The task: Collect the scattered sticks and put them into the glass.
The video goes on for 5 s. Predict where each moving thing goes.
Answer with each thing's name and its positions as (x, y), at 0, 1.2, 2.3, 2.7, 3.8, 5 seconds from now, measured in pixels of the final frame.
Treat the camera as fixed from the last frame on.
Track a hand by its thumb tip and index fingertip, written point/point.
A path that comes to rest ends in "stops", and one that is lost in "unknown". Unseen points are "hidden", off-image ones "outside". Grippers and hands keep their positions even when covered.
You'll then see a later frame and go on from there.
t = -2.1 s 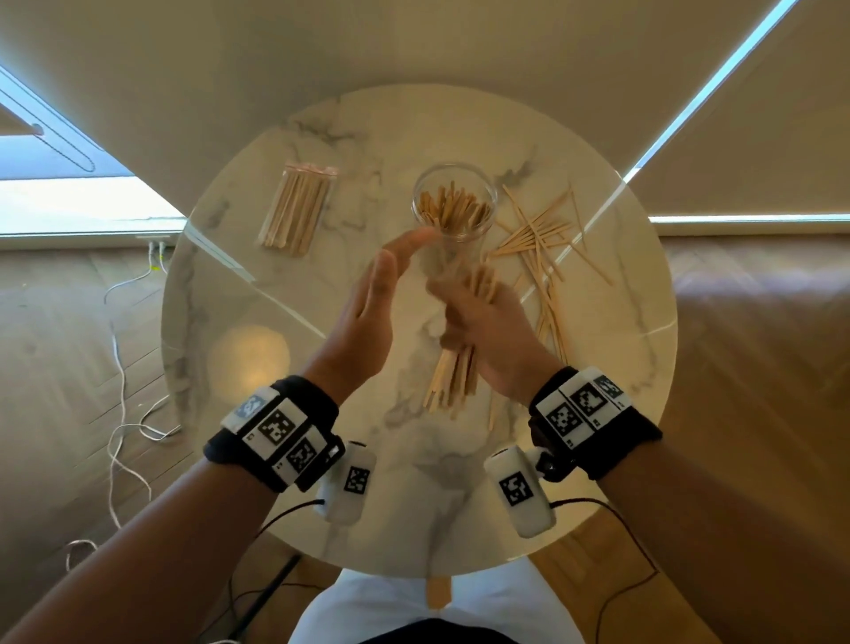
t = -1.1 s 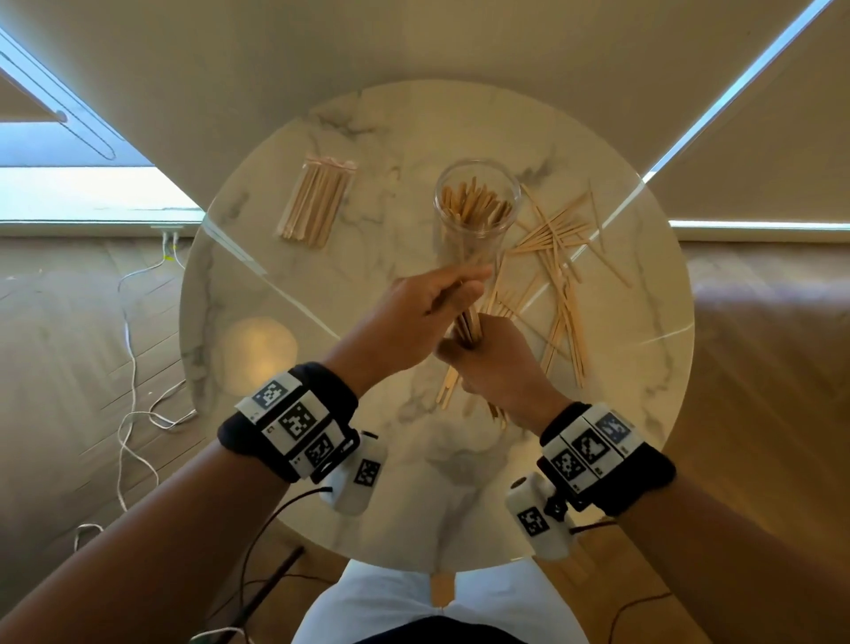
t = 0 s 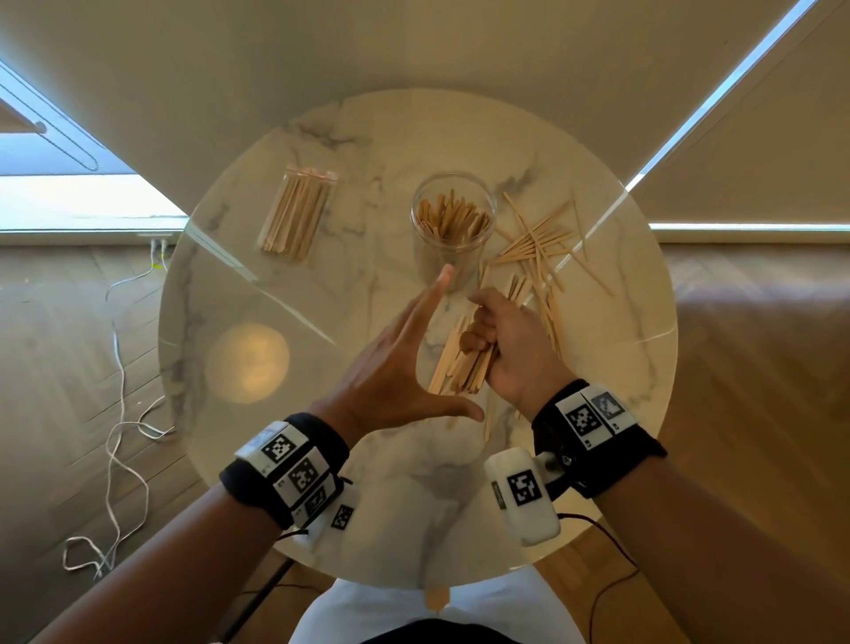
bundle of wooden sticks: (486, 337) (472, 340) (456, 203) (442, 209) (439, 206) hidden
bundle of wooden sticks: (550, 316) (550, 316) (550, 316) (550, 316) (550, 316) (554, 333)
left hand: (480, 411)/(442, 275) (467, 299)/(477, 284) (462, 254)/(424, 181) (462, 254)/(424, 180) (451, 258)/(430, 183) (479, 359)/(434, 339)
right hand: (463, 300)/(490, 308) (452, 351)/(445, 343) (442, 222)/(451, 211) (439, 231)/(437, 228) (433, 219)/(421, 212) (533, 342)/(565, 322)

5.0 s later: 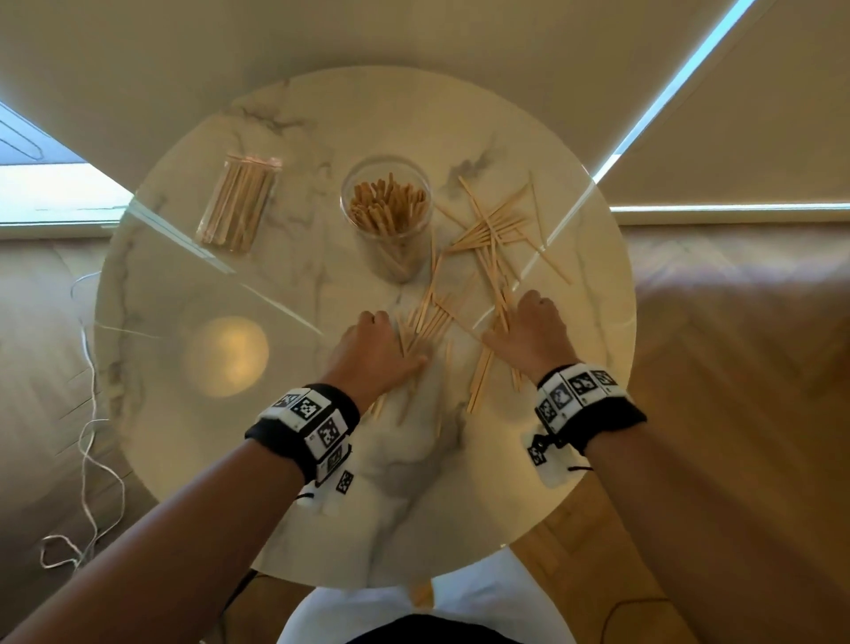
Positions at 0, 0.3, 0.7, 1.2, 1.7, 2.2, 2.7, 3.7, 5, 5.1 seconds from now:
bundle of wooden sticks: (502, 325) (498, 331) (492, 326) (485, 330) (473, 325) (467, 330) (482, 328) (466, 273) (472, 354) (466, 364)
small bunch of wooden sticks: (409, 343) (405, 339) (411, 334) (410, 333) (398, 331) (392, 316) (399, 308) (403, 324) (387, 342) (386, 338)
left hand: (429, 353)/(385, 332) (414, 347)/(387, 338) (421, 344)/(391, 335) (410, 344)/(396, 330) (403, 342)/(388, 331) (387, 328)/(385, 322) (413, 316)/(398, 320) (412, 333)/(393, 334) (389, 344)/(378, 354) (388, 344)/(375, 350)
right hand: (485, 333)/(520, 312) (495, 328)/(513, 306) (491, 326)/(509, 312) (491, 335)/(498, 332) (479, 331)/(490, 331) (468, 337)/(479, 333) (481, 331)/(486, 342) (450, 290)/(460, 298) (456, 353)/(465, 364) (443, 374)/(458, 376)

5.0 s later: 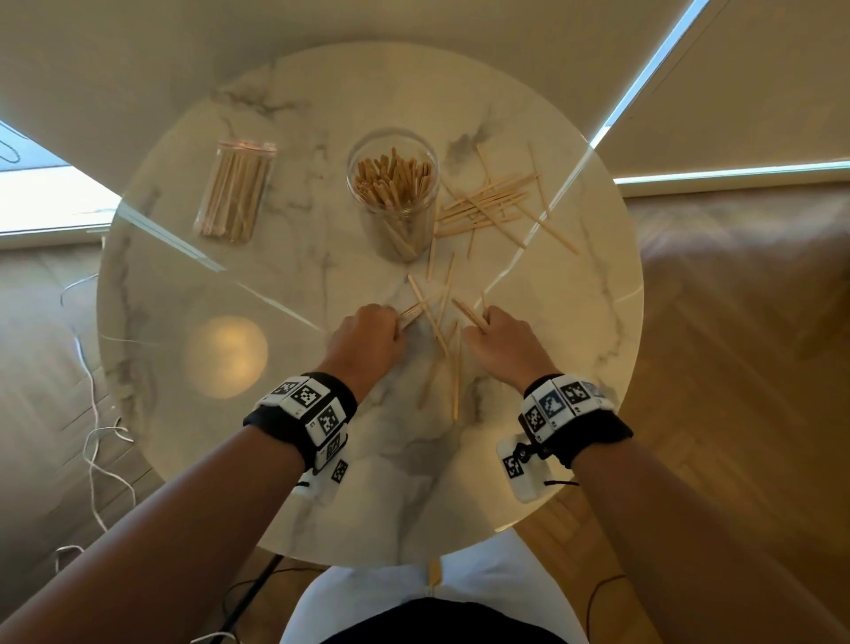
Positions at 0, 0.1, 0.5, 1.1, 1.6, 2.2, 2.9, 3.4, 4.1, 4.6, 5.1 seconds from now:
bundle of wooden sticks: (485, 328) (479, 338) (467, 344) (509, 310) (444, 314) (481, 318) (488, 317) (456, 337) (458, 309) (463, 306) (433, 329)
small bunch of wooden sticks: (401, 320) (400, 316) (375, 309) (415, 288) (378, 304) (400, 289) (403, 289) (423, 294) (414, 310) (404, 318) (379, 294)
left hand: (401, 324)/(390, 335) (399, 324)/(386, 331) (380, 320)/(369, 325) (419, 304)/(402, 307) (386, 312)/(371, 319) (413, 307)/(401, 306) (410, 306)/(399, 313) (429, 306)/(422, 317) (419, 318)/(426, 300) (405, 306)/(419, 305) (379, 249)/(389, 243)
right hand: (469, 328)/(478, 338) (457, 350)/(471, 351) (452, 351)/(467, 359) (498, 308)/(493, 323) (431, 335)/(448, 330) (474, 311)/(463, 342) (467, 292)/(462, 323) (456, 251)/(436, 288) (462, 256)/(451, 281) (466, 254)/(455, 279) (408, 277)/(398, 300)

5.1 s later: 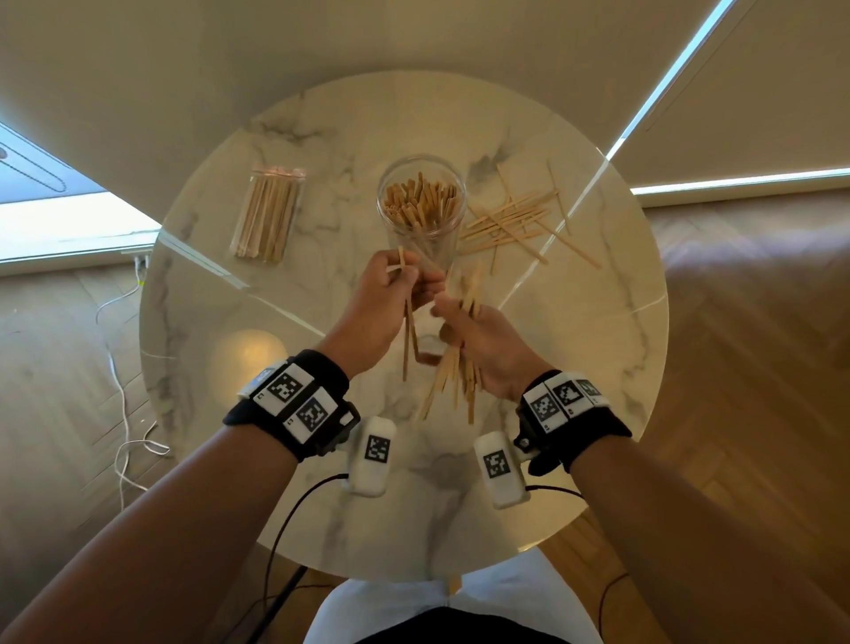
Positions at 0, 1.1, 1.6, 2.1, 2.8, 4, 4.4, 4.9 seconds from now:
bundle of wooden sticks: (461, 345) (441, 343) (464, 312) (456, 321) (452, 342) (429, 363) (446, 318) (454, 324)
left hand: (408, 269)/(417, 263) (406, 268)/(425, 270) (354, 286)/(398, 299) (363, 283)/(414, 299) (385, 277)/(405, 265) (398, 275)/(441, 278) (338, 281)/(401, 266) (415, 277)/(425, 244)
right hand: (436, 295)/(426, 318) (409, 337)/(423, 363) (461, 272)/(466, 300) (462, 285)/(455, 314) (432, 303)/(436, 334) (397, 336)/(406, 348) (444, 273)/(459, 300) (422, 295)/(431, 316)

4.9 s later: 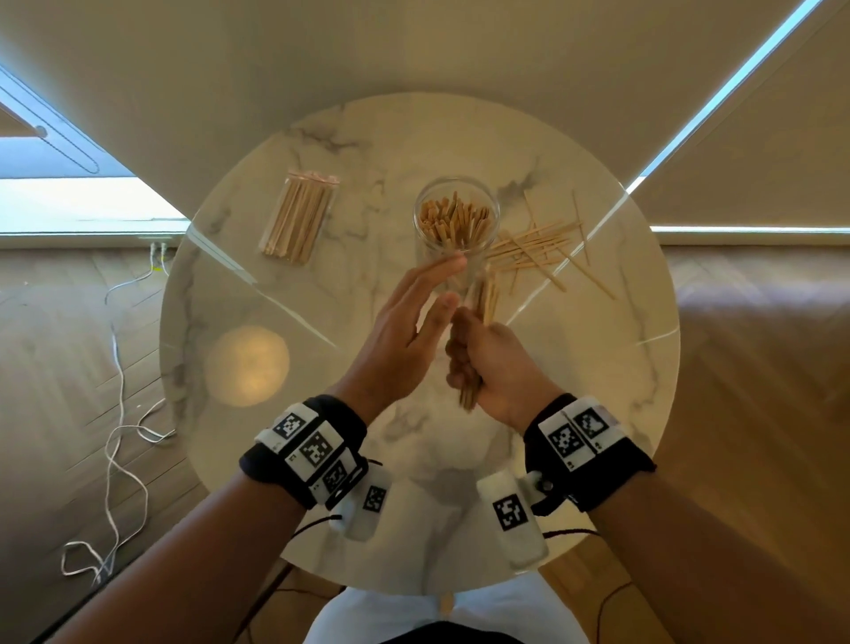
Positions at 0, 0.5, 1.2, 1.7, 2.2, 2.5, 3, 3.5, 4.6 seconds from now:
bundle of wooden sticks: (478, 341) (474, 360) (476, 340) (472, 369) (480, 365) (483, 359) (498, 276) (469, 199) (461, 224)
left hand: (448, 292)/(459, 262) (468, 286)/(495, 282) (380, 306)/(427, 272) (458, 297)/(473, 275) (461, 330)/(473, 313) (473, 320)/(488, 306) (436, 223)/(440, 201) (471, 261)/(428, 179) (468, 258)/(428, 181)
right hand: (449, 311)/(457, 331) (436, 328)/(447, 350) (474, 292)/(490, 320) (441, 341)/(449, 351) (434, 370)/(455, 374) (466, 367)/(457, 360) (481, 286)/(481, 283) (452, 202)/(454, 196) (461, 224)/(448, 221)

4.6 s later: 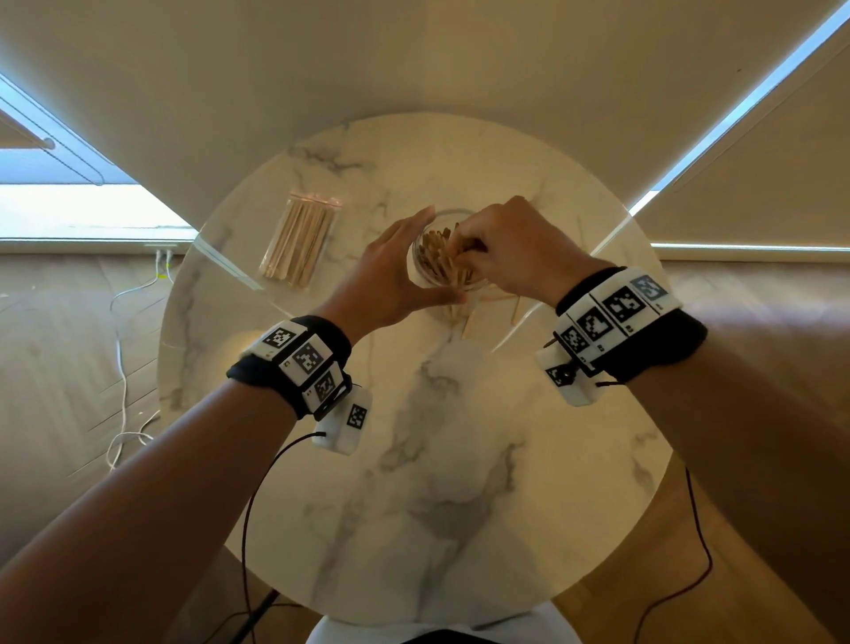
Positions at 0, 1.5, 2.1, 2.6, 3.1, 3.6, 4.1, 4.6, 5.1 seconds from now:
bundle of wooden sticks: (461, 259) (447, 256) (442, 260) hidden hidden hidden hidden hidden hidden
bunch of thin wooden sticks: (529, 301) (529, 301) (529, 301) (529, 301) (529, 301) (639, 272) (632, 282) (636, 290) (626, 286)
thin wooden sticks: (594, 305) (594, 305) (594, 305) (594, 305) (594, 305) (599, 295) (592, 285) (593, 284) (591, 309)
left hand: (467, 295)/(429, 212) (464, 298)/(432, 217) (462, 299)/(425, 212) (429, 324)/(422, 300) (555, 327)/(538, 285) (538, 325)/(523, 301) (524, 326)/(521, 308) (519, 324)/(519, 313) (515, 304)/(504, 309)
right hand: (461, 259)/(448, 255) (448, 237)/(438, 235) (452, 243)/(428, 244) (559, 283)/(549, 279) (594, 272)/(597, 258) (589, 276)/(590, 271) (589, 292)/(590, 285) (589, 286)/(599, 287) (588, 315)/(597, 318)

